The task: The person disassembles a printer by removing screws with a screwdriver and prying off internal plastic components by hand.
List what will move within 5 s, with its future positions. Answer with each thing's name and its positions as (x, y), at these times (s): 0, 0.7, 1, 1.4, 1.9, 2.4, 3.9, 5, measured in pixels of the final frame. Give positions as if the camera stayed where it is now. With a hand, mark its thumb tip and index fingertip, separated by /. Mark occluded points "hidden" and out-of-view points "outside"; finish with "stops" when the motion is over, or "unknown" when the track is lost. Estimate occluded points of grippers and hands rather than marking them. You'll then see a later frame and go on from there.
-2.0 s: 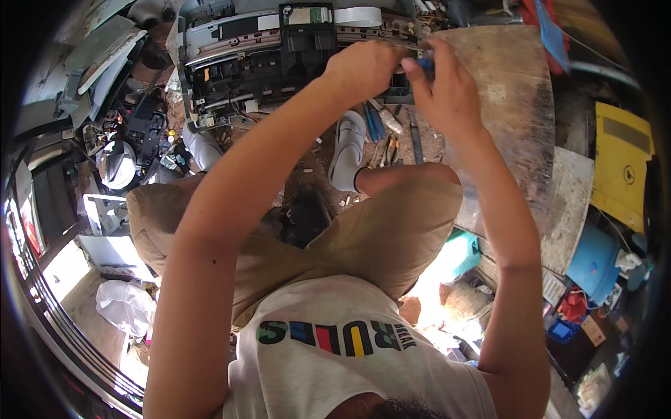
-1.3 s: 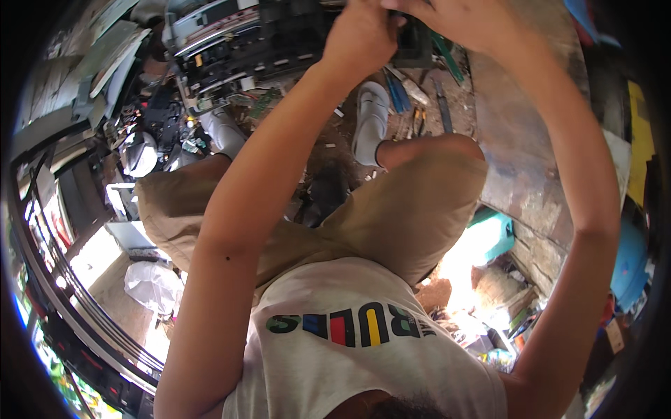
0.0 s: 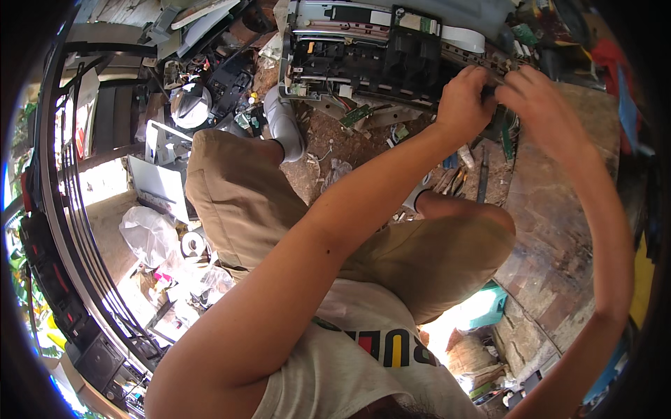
blue-handled screwdriver: (493, 90) (508, 91) (519, 104) (505, 87) (507, 97) (503, 86) (500, 90) (518, 109)
left hand: (493, 96)/(490, 84) (494, 99)/(501, 86) (496, 109)/(499, 85) (480, 124)/(477, 91) (482, 144)/(484, 123) (468, 138)/(470, 102) (448, 82)/(448, 59) (409, 156)/(414, 132)
right hand: (516, 99)/(506, 89) (515, 83)/(522, 94) (516, 93)/(519, 109) (533, 102)/(519, 83) (510, 97)/(522, 117) (499, 83)/(501, 73) (514, 97)/(514, 68) (527, 116)/(523, 104)

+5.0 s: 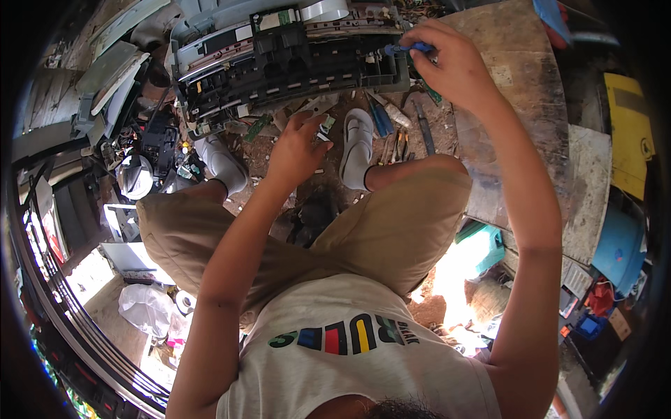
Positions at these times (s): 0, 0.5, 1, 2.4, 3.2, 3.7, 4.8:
blue-handled screwdriver: (404, 48) (381, 43) (376, 42) (370, 41) (376, 39) (376, 39) (373, 44)
right hand: (416, 51)/(408, 41) (394, 43)/(387, 36) (388, 43)/(382, 38) (380, 39)/(376, 34) (385, 39)/(383, 33) (384, 38)/(381, 32) (386, 39)/(387, 35)

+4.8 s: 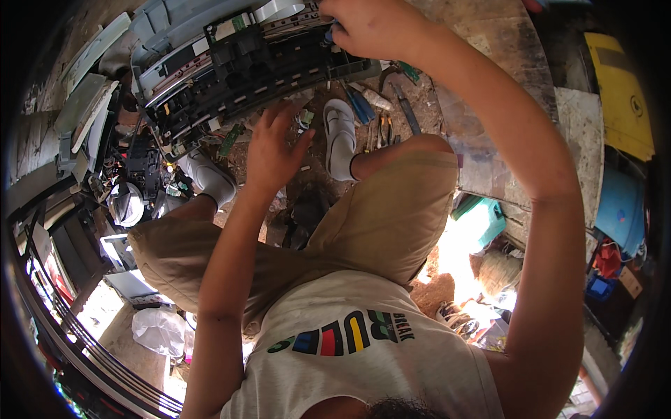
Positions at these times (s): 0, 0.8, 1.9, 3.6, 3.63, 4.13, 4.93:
blue-handled screwdriver: (330, 34) (327, 42) (330, 36) (326, 36) (326, 35) (331, 29) (411, 83)
right hand: (342, 26)/(344, 21) (351, 35)/(357, 27) (350, 23)/(340, 14) (343, 28)/(323, 11) (340, 30)/(318, 12) (333, 27)/(318, 10) (415, 84)/(409, 72)

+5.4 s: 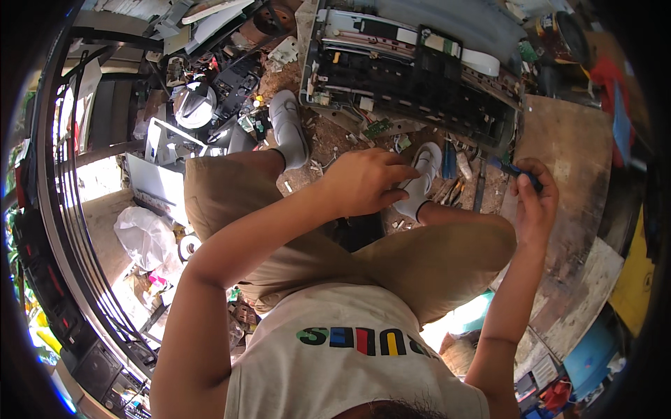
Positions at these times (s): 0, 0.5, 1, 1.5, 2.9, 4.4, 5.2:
blue-handled screwdriver: (514, 171) (513, 98) (518, 90) (515, 81) (435, 13) (315, 43) hidden
partly disassembled printer: (417, 65) (416, 65) (414, 60) (416, 54) (416, 62) (415, 76) (411, 84)
left hand: (403, 190)/(412, 172) (319, 69)/(303, 71) (314, 80)/(296, 78) (306, 83)/(287, 80) (304, 69)/(289, 62) (311, 100)/(301, 75) (312, 100)/(301, 84)
right hand: (524, 174)/(521, 162) (524, 127)/(505, 99) (519, 116)/(503, 89) (528, 109)/(511, 83) (454, 18)/(454, 4) (326, 33)/(319, 26) (327, 47)/(322, 41)

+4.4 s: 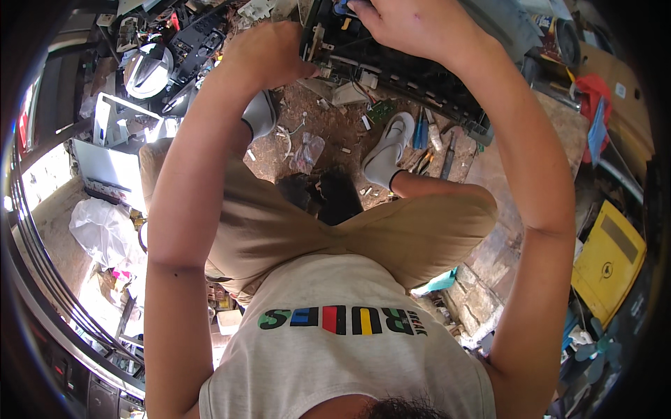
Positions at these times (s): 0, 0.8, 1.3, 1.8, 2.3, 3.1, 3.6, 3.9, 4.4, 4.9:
partly disassembled printer: (414, 52) (407, 64) (412, 65) (414, 60) (410, 56) (413, 57) (413, 59) (418, 57) (423, 59) (417, 58)
left hand: (304, 69)/(293, 38) (306, 69)/(292, 48) (304, 65)/(287, 43) (305, 64)/(289, 39) (295, 65)/(277, 34) (303, 52)/(285, 17) (307, 51)/(287, 16) (306, 48)/(285, 17) (316, 48)/(293, 10) (314, 49)/(289, 12)
right hand: outside (353, 14)/(348, 5) (362, 15)/(353, 6) (351, 7)/outside (311, 15)/(310, 0) (335, 15)/outside (338, 10)/outside (335, 10)/outside (365, 6)/outside (348, 7)/outside

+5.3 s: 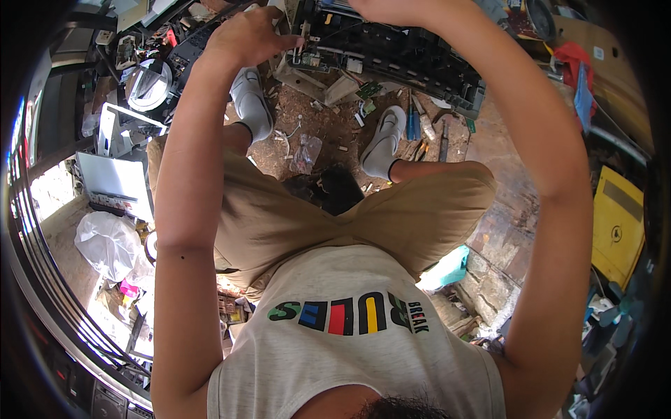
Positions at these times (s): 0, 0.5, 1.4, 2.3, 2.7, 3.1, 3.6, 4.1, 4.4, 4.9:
blue-handled screwdriver: (327, 2) outside (345, 47) (318, 51) (296, 54) (309, 44) (316, 46) (303, 54) (309, 50) (315, 50)
partly disassembled printer: (396, 40) (398, 37) (399, 17) (389, 20) (390, 15) (388, 15) (389, 22) (393, 19) (383, 20) (388, 26)
left hand: (299, 41)/(275, 14) (314, 20)/(316, 20) (303, 55)/(296, 58) (309, 39)/(316, 46) (310, 39)/(318, 47) (310, 37)/(317, 48) (308, 37)/(312, 48) (309, 37)/(302, 44) (298, 53)/(290, 36) (308, 66)/(306, 49)
right hand: outside outside (361, 50)/(353, 36) (317, 51)/(331, 48) (315, 55)/(309, 50) (313, 30)/(309, 15) (332, 38)/(309, 25) (305, 52)/(281, 32) (312, 47)/(290, 22) (335, 40)/(304, 24)

